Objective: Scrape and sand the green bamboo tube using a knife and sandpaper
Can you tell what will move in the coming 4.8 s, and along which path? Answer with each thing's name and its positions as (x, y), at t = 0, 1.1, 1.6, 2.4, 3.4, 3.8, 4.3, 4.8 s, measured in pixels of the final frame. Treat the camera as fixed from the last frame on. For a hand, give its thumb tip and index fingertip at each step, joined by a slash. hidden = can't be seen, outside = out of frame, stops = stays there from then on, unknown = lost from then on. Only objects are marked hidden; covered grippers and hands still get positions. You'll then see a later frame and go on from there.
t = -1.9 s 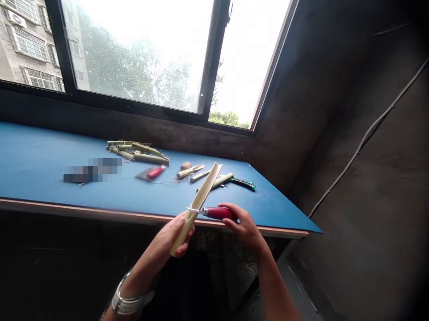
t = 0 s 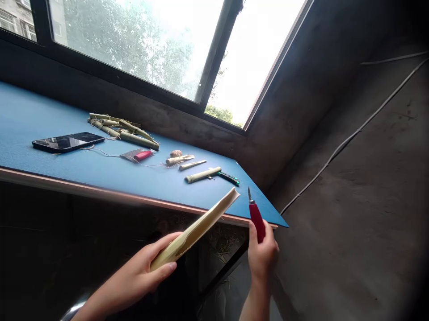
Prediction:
pale split bamboo piece: (196, 231) (193, 222) (196, 218) (191, 215) (201, 215) (197, 218) stops
red-handled carving knife: (255, 217) (228, 236) (242, 219) (215, 232) (229, 233) (221, 237) (234, 228) (233, 225)
left hand: (180, 258)/(185, 231) (172, 248)/(181, 224) (164, 242)/(176, 223) (173, 247)/(178, 226) (168, 243)/(176, 223) (163, 238)/(169, 229) (166, 243)/(171, 231) (170, 244)/(174, 233)
right hand: (246, 228)/(250, 220) (227, 240)/(225, 225) (237, 230)/(240, 222) (213, 242)/(216, 226) (223, 245)/(228, 226) (217, 247)/(223, 229) (228, 236)/(232, 226) (225, 234)/(231, 222)

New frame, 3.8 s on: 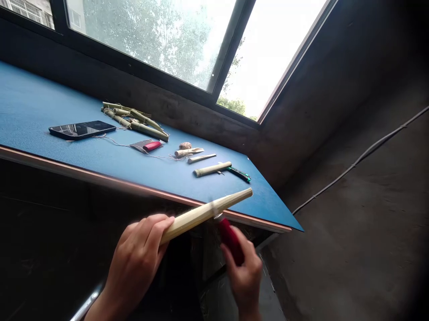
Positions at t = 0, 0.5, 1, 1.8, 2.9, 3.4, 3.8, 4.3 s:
pale split bamboo piece: (203, 214) (204, 213) (202, 214) (186, 149) (190, 148) stops
red-handled carving knife: (228, 235) (242, 226) (241, 223) (237, 196) (232, 151) (227, 157) (230, 155) (230, 153)
thin bamboo stick: (201, 158) (201, 158) (201, 158) (201, 158) (212, 146) (217, 147) (218, 148) (217, 142)
left hand: (167, 232)/(173, 223) (170, 237)/(175, 224) (174, 237)/(178, 227) (184, 151)/(176, 159) (203, 151)/(199, 158) (206, 150)/(204, 159) (205, 151)/(203, 159) (205, 147)/(206, 155)
right hand: (223, 244)/(230, 226) (235, 234)/(240, 223) (232, 231)/(239, 219) (234, 201)/(235, 195) (232, 154)/(230, 155) (225, 158)/(224, 157) (228, 157)/(227, 156) (228, 155)/(226, 158)

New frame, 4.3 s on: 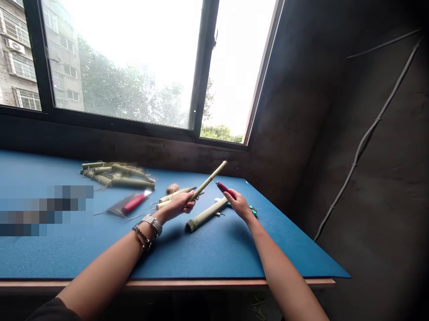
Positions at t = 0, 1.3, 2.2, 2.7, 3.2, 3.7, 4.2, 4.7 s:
red-handled carving knife: (225, 190) (210, 202) (240, 185) (222, 198) (232, 188) (224, 195) (223, 193) (227, 191)
thin bamboo stick: (206, 183) (210, 184) (213, 186) (215, 187) (213, 186) stops
right hand: (223, 193)/(222, 196) (213, 205)/(216, 206) (236, 187)/(235, 193) (222, 200)/(221, 200) (236, 187)/(230, 194) (228, 193)/(226, 198) (226, 194)/(224, 197) (229, 191)/(228, 194)

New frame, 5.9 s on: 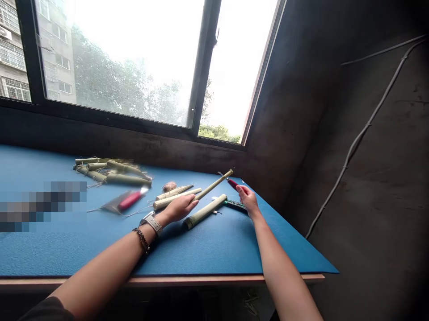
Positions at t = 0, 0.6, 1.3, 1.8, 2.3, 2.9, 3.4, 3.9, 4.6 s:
red-handled carving knife: (235, 185) (233, 182) (227, 186) (222, 192) (221, 193) (223, 192) (229, 186) (228, 187) (223, 191)
right hand: (238, 186)/(234, 189) (239, 184)/(234, 188) (230, 188)/(228, 189) (225, 192)/(223, 194) (222, 195)/(221, 198) (224, 194)/(225, 200) (229, 190)/(228, 197) stops

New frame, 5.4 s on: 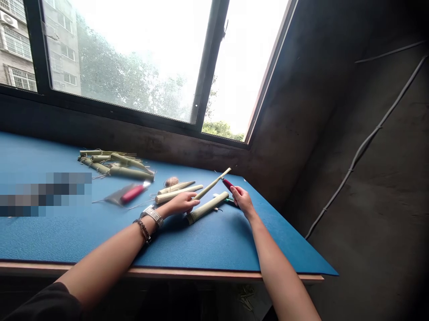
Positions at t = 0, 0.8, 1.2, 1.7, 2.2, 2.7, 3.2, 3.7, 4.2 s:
red-handled carving knife: (229, 185) (225, 188) (224, 189) (223, 190) (221, 191) (225, 191) (234, 185) (231, 187) (233, 188)

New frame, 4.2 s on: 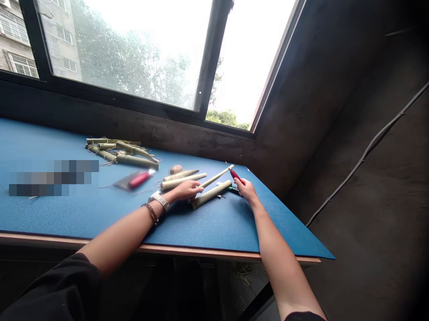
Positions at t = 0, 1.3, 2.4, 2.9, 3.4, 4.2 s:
red-handled carving knife: (236, 177) hidden (225, 193) (225, 193) (224, 192) (225, 178)
thin bamboo stick: (214, 178) hidden (201, 193) stops
thick green bamboo tube: (211, 193) (211, 193) (211, 193) (211, 193) (211, 193) (193, 202)
left hand: (204, 189)/(200, 194) (216, 192)/(227, 207) unknown

